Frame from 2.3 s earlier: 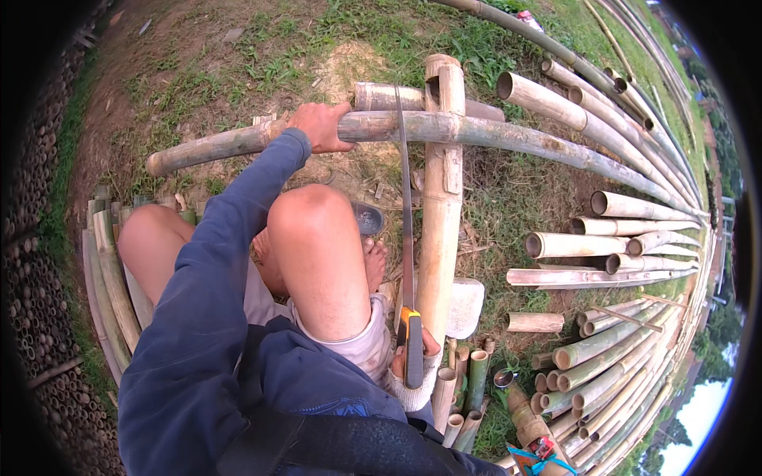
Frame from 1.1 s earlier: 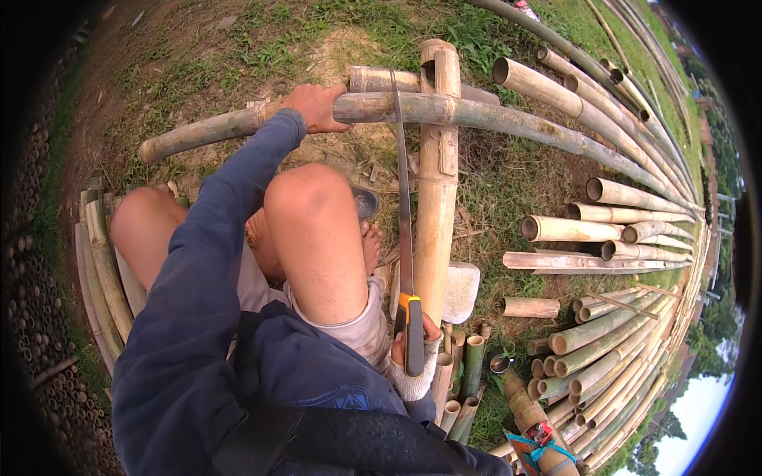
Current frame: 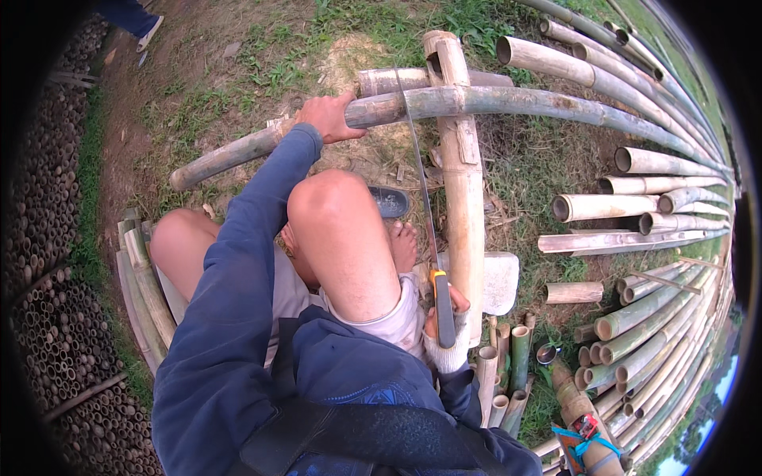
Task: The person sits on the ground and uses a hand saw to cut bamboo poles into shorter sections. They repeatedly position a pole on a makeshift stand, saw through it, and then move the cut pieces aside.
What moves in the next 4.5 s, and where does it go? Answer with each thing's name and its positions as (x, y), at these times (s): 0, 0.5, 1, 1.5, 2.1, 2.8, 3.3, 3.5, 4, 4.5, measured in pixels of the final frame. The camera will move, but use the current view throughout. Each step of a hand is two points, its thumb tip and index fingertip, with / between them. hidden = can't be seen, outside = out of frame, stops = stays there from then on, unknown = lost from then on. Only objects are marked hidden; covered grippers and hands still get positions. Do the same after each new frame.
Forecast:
hand saw with yellow and black handle: (431, 232) (422, 150) (409, 106) (415, 127) (414, 119) (413, 116) (409, 120) (412, 138) (407, 110) (416, 154)
right hand: (435, 304)/(451, 285) (425, 224)/(437, 195) (413, 164)/(423, 137) (420, 194)/(433, 168) (419, 185)/(431, 160) (415, 175)/(427, 150) (414, 177)/(427, 150) (413, 199)/(428, 170) (409, 163)/(421, 135) (417, 210)/(432, 179)

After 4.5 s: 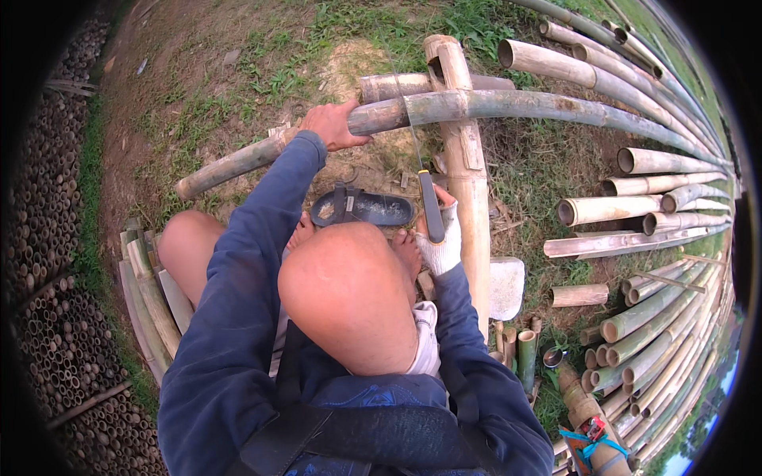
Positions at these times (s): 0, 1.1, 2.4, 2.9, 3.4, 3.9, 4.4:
hand saw with yellow and black handle: (420, 161) (428, 232) (405, 170) stops
long green bamboo pole: (536, 104) (557, 107) (531, 103) (531, 103) (531, 103) (544, 97) (549, 99)
short weathered bamboo section: (272, 149) (279, 155) (344, 139) (380, 153) (524, 211) (507, 399) (512, 431)
left hand: (371, 140)/(356, 108) (365, 146)/(355, 114) (354, 164)/(350, 117) (376, 198)/(386, 135) (468, 214)/(510, 132) (406, 114)/(415, 93) (394, 124)/(410, 105)
right hand: (422, 217)/(436, 186) (428, 306)/(444, 280) (401, 261)/(411, 224) (337, 220)/(363, 179) (417, 218)/(436, 182) (520, 433)/(520, 407) (506, 389)/(509, 394)

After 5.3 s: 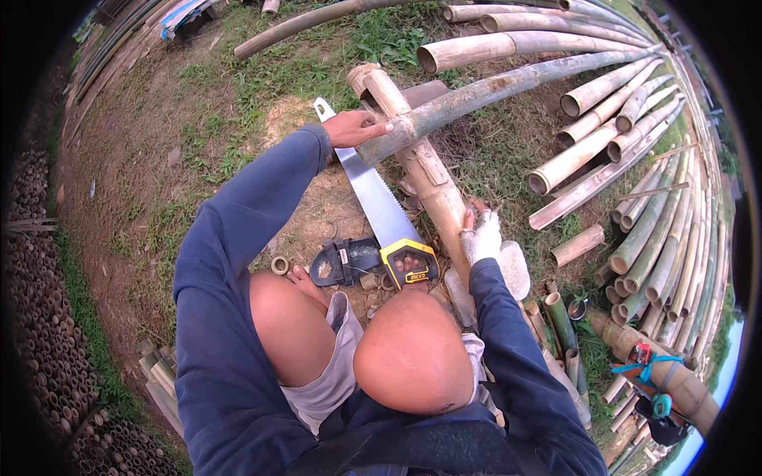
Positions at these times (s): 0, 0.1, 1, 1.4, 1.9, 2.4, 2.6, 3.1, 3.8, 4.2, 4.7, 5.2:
long green bamboo pole: (482, 93) (496, 89) (425, 117) (424, 124) (447, 112) (443, 106) (443, 108) (454, 104) (431, 116) (326, 178) (239, 262) (239, 262)
thin pale split bamboo strip: (607, 173) (607, 173) (607, 173) (607, 173) (607, 173) (607, 173) (607, 173) (608, 182) (597, 213) (536, 267) (403, 278) (167, 285)
left hand: (387, 133)/(372, 124) (403, 152)/(389, 128) (185, 303)/(170, 275) (224, 253)/(205, 198) (349, 193)/(344, 154) (208, 282)/(200, 245) (203, 294)/(188, 259) (316, 203)/(310, 147) (293, 217)/(289, 171) (278, 222)/(262, 181) (255, 159)/(232, 103) (131, 284)/(148, 258)
right hand: (468, 212)/(478, 208) (469, 213)/(478, 207) (466, 213)/(473, 211) (464, 214)/(473, 211) (472, 217)/(480, 214) (468, 219)/(475, 216) (502, 225)/(502, 221) (572, 199)/(555, 198) (581, 234)/(561, 218) (576, 230)/(563, 233) (545, 228)/(558, 217) (455, 208)/(447, 167)

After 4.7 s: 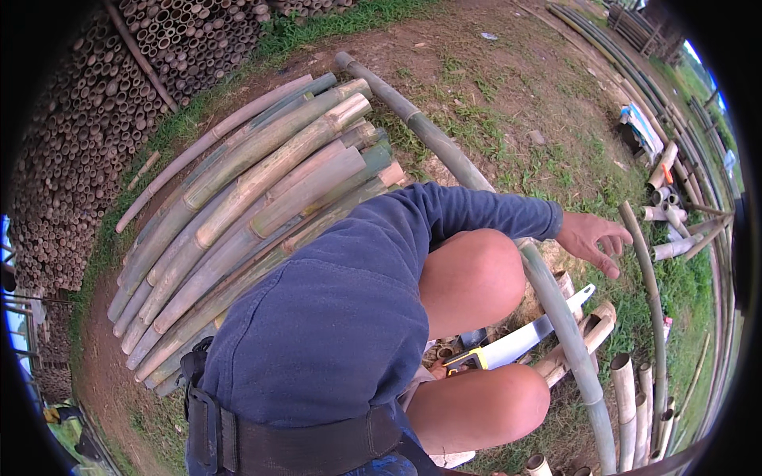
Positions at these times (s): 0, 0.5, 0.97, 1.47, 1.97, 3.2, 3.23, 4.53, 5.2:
long green bamboo pole: (550, 297) (550, 297) (550, 297) (550, 297) (550, 297) (550, 297) (550, 297) (591, 366) (590, 432)
thin pale split bamboo strip: (499, 346) (498, 163) (462, 162) (435, 135) (421, 123) (535, 249) (537, 252) (524, 238) (563, 313)
left hand: (612, 279)/(626, 242) (514, 126)/(502, 131) (455, 122)/(445, 131) (482, 179)/(470, 139) (490, 236)/(512, 190) (465, 226)/(496, 183) (466, 229)/(499, 187) (496, 244)/(524, 234) (502, 307)/(528, 304)
right hand: (503, 475)/outside (544, 406)/(574, 396) (566, 331)/(576, 305) (559, 311)/(577, 298) (563, 300)/(578, 298) (546, 324)/(574, 317) (545, 324)/(574, 316) (515, 303)/(536, 294) (467, 344)/(473, 344)

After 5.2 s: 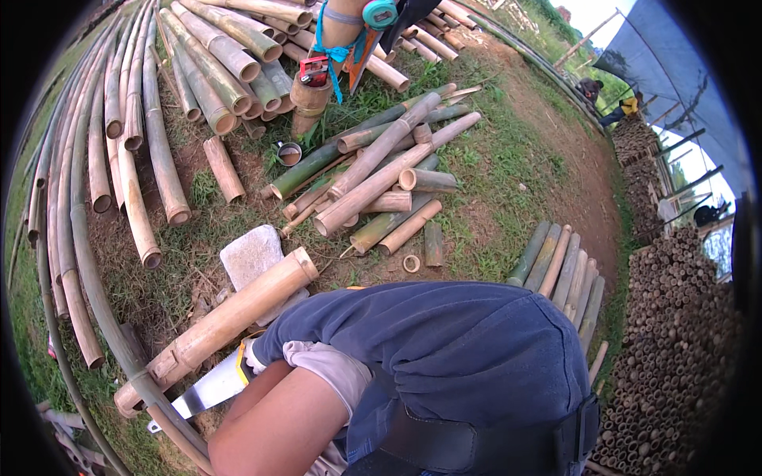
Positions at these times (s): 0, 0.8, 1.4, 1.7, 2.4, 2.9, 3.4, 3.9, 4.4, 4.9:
hand saw with yellow and black handle: (214, 386) (218, 366) (270, 319) (244, 312) (161, 379) (186, 372) (154, 401) (152, 403) (153, 403) (216, 350)
long green bamboo pole: (107, 327) (89, 278) (89, 272) (88, 265) (122, 354) (130, 368) (128, 366) (131, 366) (131, 364) (139, 369)
thin pale split bamboo strip: (185, 443) hidden hidden hidden outside outside outside outside outside outside
left hand: (240, 430)/(211, 426) (290, 337)/(253, 302) (232, 364)/(198, 347) (202, 411)/(174, 407) (201, 424)/(185, 441) (201, 424)/(187, 442) (198, 423)/(186, 441) (200, 422)/(188, 438) (187, 410)/(168, 425) (193, 410)/(177, 423)
right hand: (259, 382)/(252, 378) (258, 357)/(247, 345) (318, 311)/(289, 287) (312, 289)/(292, 264) (214, 358)/(172, 332) (234, 352)/(204, 341) (193, 378)/(170, 372) (187, 383)/(169, 377) (186, 382)/(166, 379) (278, 322)/(245, 322)

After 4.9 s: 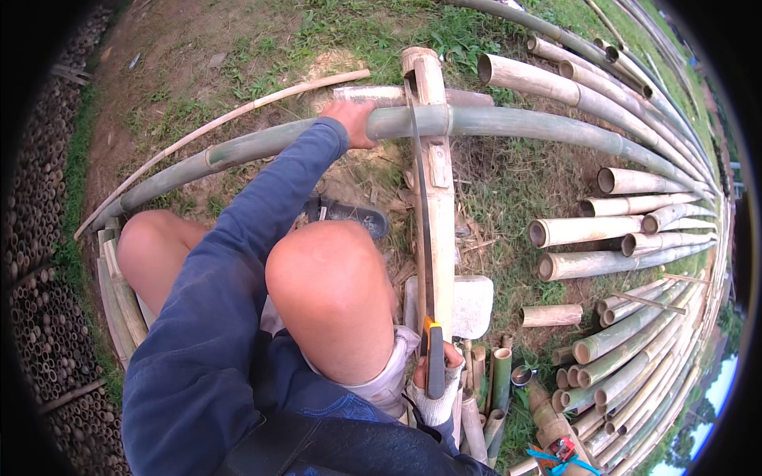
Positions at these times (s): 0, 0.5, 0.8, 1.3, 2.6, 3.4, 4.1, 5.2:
hand saw with yellow and black handle: (429, 274) (426, 238) (418, 149) (426, 249) (430, 159) (413, 101) (419, 148) (415, 124)
long green bamboo pole: (452, 120) (461, 118) (455, 120) (457, 121) (432, 116) (455, 121) stops
right hand: (415, 359)/(436, 333) (407, 310)/(437, 280) (418, 224)/(435, 198) (409, 318)/(440, 296) (449, 270)/(472, 247) (424, 167)/(437, 143) (421, 214)/(436, 192) (417, 191)/(433, 166)

